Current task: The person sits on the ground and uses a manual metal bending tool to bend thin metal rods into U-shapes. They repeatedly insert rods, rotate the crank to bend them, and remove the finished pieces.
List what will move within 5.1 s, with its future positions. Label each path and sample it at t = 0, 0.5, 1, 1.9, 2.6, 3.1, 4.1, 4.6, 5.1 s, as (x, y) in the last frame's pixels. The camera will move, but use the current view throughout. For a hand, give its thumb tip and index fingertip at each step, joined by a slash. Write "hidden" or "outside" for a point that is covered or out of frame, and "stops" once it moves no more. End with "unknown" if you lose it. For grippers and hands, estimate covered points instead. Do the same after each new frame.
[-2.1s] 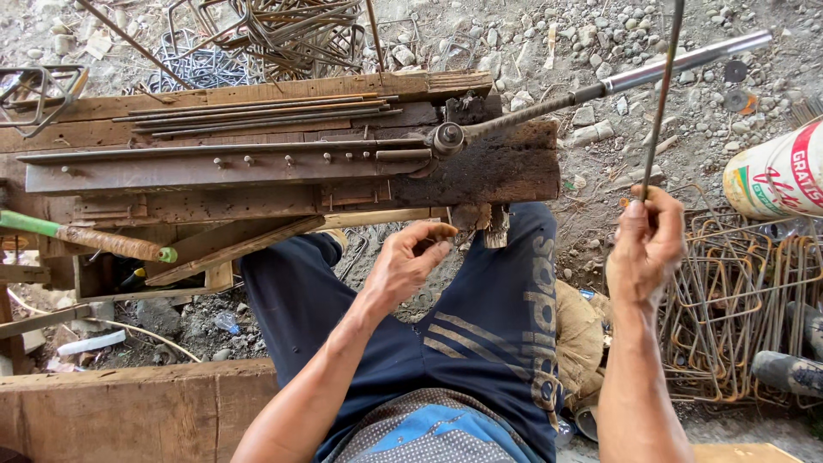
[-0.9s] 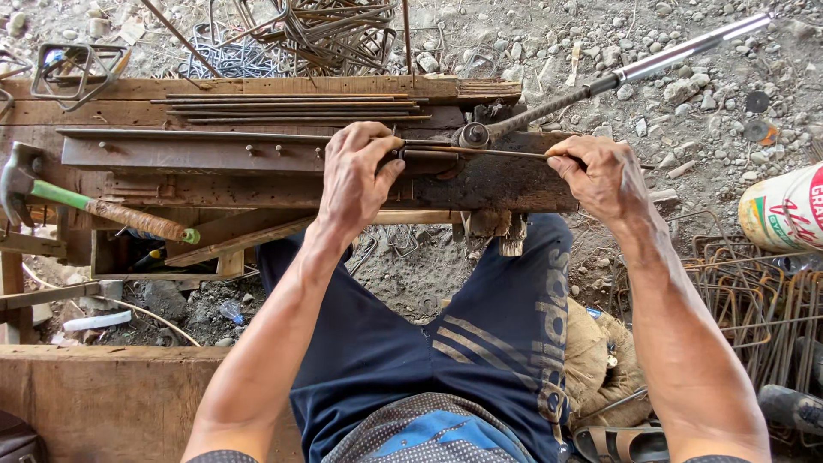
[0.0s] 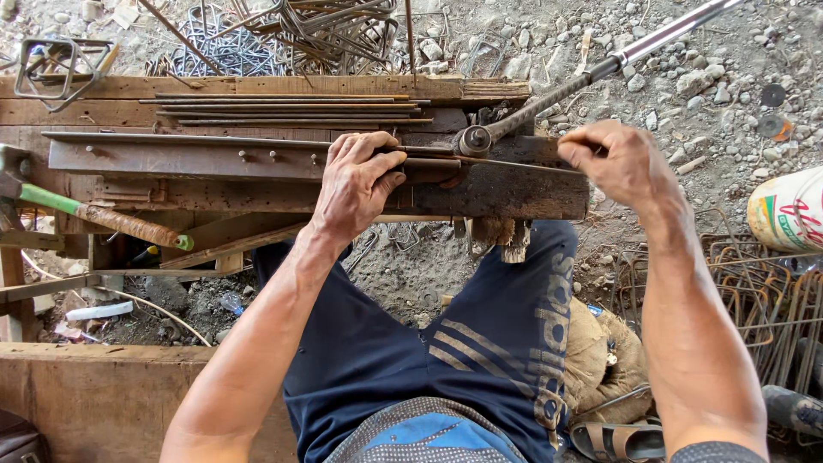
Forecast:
thin steel rod: (495, 162) (504, 160) (511, 167) (443, 256) (458, 263) (442, 265) (420, 198) (459, 151) (455, 152)
bending tool lever with chrome handle: (610, 66) (596, 72) (627, 85) (635, 295) (656, 248) (656, 245) (620, 141) stops
left hand: (406, 175)/(407, 155) (400, 173)/(401, 155) (400, 175)/(399, 158) (365, 204)/(367, 178) (457, 319)/(463, 307) (416, 329)/(430, 315) (417, 285)/(424, 268) (403, 159)/(411, 149) (404, 147)/(411, 151)
right hand: (565, 155)/(562, 148) (598, 85)/(587, 71) (613, 100)/(633, 81) (609, 289)/(638, 308) (633, 239)/(657, 257) (640, 236)/(655, 250) (463, 253)/(459, 243) (526, 157)/(515, 150) (513, 164)/(531, 189)

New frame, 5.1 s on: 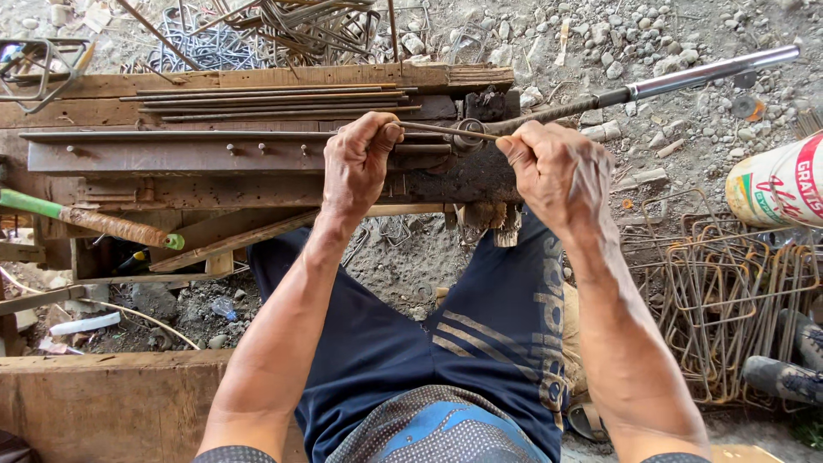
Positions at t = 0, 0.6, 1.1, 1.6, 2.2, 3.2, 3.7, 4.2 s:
thin steel rod: (446, 130) (446, 92) (448, 145) (454, 144) (464, 143) (453, 174) stops
bending tool lever with chrome handle: (622, 95) (622, 95) (622, 95) (622, 95) (593, 48) (651, 221) (636, 261) (650, 232)
left hand: (396, 126)/(402, 131) (383, 129)/(387, 105) (393, 179)/(391, 152) (399, 188)/(397, 151) (390, 187)/(387, 154) (396, 230)/(401, 229) (424, 270)/(435, 259) (458, 270)/(463, 263)
right hand: (503, 139)/(523, 164) (515, 93)/(527, 112) (502, 142)/(508, 151) (500, 143)/(509, 157) (594, 71)/(582, 63) (617, 219)/(652, 227) (609, 255)/(636, 268) (621, 225)/(641, 223)

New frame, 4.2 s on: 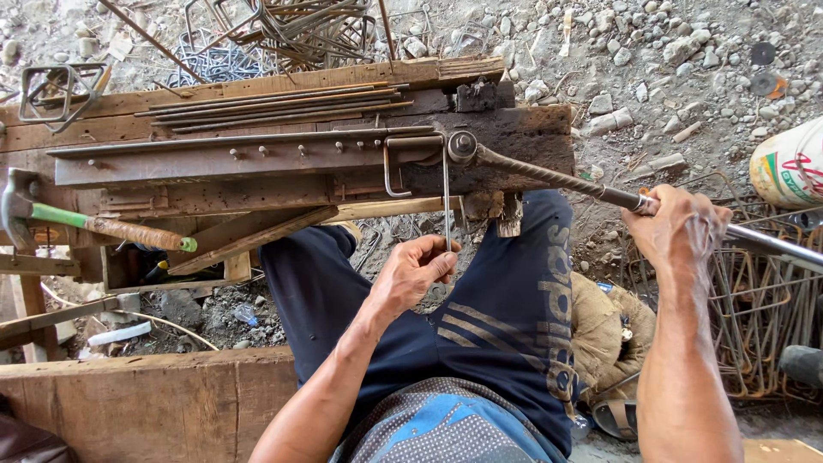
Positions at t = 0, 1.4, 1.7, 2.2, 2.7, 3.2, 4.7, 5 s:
thin steel rod: (445, 167) (398, 118) (404, 131) (403, 136) (402, 138) (400, 138) (413, 148) (412, 148)
bending tool lever with chrome handle: (638, 203) (637, 196) (637, 195) (640, 158) (608, 67) (589, 40) (626, 238) (630, 231)
left hand: (454, 257)/(460, 251) (411, 178)/(408, 151) (443, 191)/(438, 164) (438, 198)/(440, 172) (439, 198)/(445, 171) (435, 198)/(446, 175) (441, 195)/(427, 210) (446, 194)/(425, 211)
right hand: (623, 206)/(644, 204) (631, 192)/(644, 200) (630, 194)/(643, 200) (633, 153)/(652, 165) (608, 64)/(625, 78) (581, 58)/(592, 40) (600, 241)/(635, 251) (605, 234)/(640, 243)

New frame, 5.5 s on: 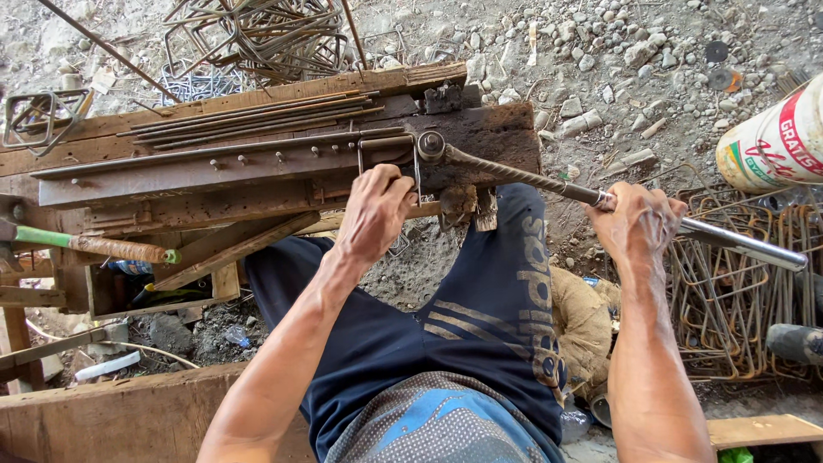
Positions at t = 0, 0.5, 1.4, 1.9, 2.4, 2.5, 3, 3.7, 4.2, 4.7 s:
thin steel rod: (387, 144) (375, 110) (383, 148) (387, 149) (387, 146) (387, 147) (384, 154) (391, 152) (391, 151) (392, 146)
bending tool lever with chrome handle: (601, 199) (603, 190) (601, 141) (560, 60) (543, 47) (549, 50) (581, 90) (598, 172) (577, 258) (599, 193)
left hand: (414, 198)/(412, 184) (359, 115)/(359, 119) (414, 189)/(405, 153) (420, 191)/(416, 159) (420, 188)/(415, 156) (420, 186)/(415, 157) (420, 189)/(413, 160) (422, 178)/(418, 154) stops
right hand: (582, 202)/(609, 208) (596, 184)/(613, 204) (594, 138)/(614, 152) (556, 65)/(572, 67) (550, 46)/(561, 55) (553, 51)/(566, 51) (569, 90)/(595, 97) (591, 169)/(615, 188) (568, 262)/(587, 277) (585, 184)/(615, 209)

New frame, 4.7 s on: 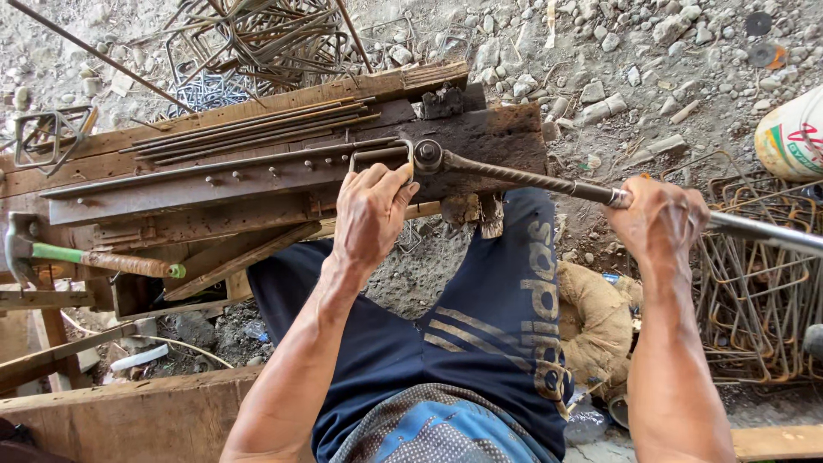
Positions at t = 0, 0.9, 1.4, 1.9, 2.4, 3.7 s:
thin steel rod: (382, 159) (384, 146) (383, 149) (323, 131) (153, 163) (25, 137)
bending tool lever with chrome handle: (612, 197) (614, 185) (615, 178) (619, 180) (620, 185) (617, 189)
left hand: (415, 186)/(411, 168) (397, 128)/(403, 139) (403, 170)/(421, 160) (275, 134)/(275, 131) (116, 153)/(122, 158) (243, 139)/(237, 123)
right hand: (596, 187)/(629, 214) (599, 173)/(630, 196) (593, 166)/(630, 189) (598, 160)/(632, 194) (603, 184)/(626, 199) (600, 180)/(620, 198)

